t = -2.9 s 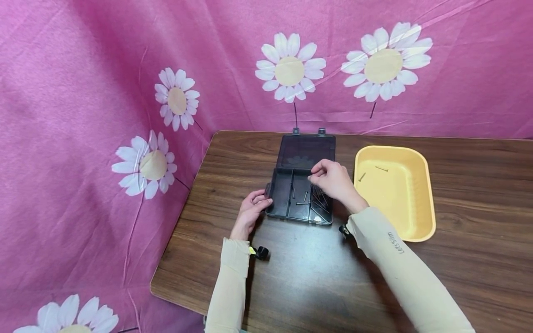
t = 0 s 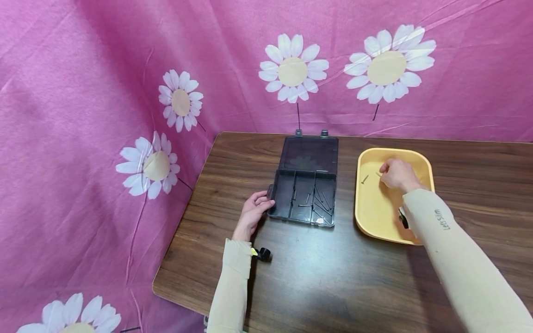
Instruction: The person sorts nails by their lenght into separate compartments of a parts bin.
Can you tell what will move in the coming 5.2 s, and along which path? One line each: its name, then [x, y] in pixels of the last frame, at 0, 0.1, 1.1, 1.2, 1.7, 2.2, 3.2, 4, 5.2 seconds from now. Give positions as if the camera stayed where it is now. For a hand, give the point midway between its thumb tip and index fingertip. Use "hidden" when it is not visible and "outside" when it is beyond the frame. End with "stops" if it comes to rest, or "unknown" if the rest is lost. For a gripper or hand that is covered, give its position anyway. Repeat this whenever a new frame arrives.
short silver nail: [379, 175] [379, 175] [379, 175] [379, 175] [380, 173] [383, 167] [371, 156] [353, 154] [316, 170]
right hand: [391, 175] [391, 176] [388, 179] [388, 178] [389, 174] [391, 169] [381, 158] [364, 156] [326, 171]

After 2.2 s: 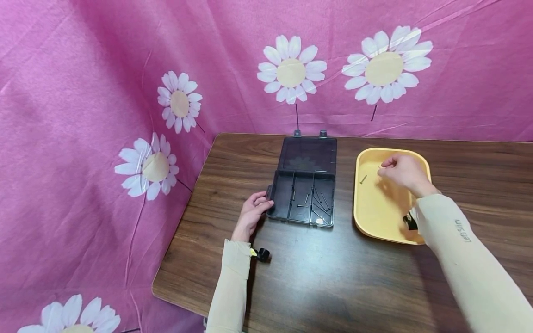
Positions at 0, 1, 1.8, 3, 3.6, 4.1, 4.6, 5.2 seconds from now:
short silver nail: [381, 167] [369, 156] [351, 154] [315, 170] [307, 174] [302, 179] [296, 193] [296, 193]
right hand: [390, 169] [379, 158] [362, 156] [324, 171] [316, 176] [311, 179] [315, 179] [332, 165]

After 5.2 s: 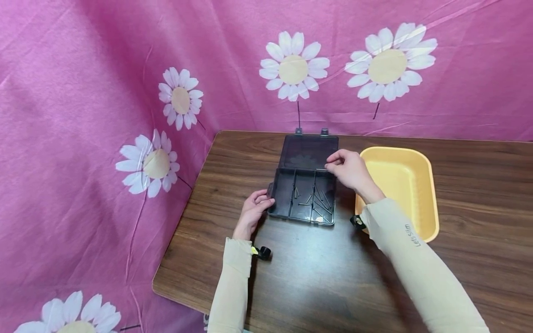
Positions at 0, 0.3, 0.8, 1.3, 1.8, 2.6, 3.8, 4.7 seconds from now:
short dark nail: [364, 178] [364, 178] [364, 178] [364, 178] [364, 183] hidden [362, 160] [323, 164]
right hand: [334, 163] [357, 154] [378, 174] [373, 183] [376, 186] unknown

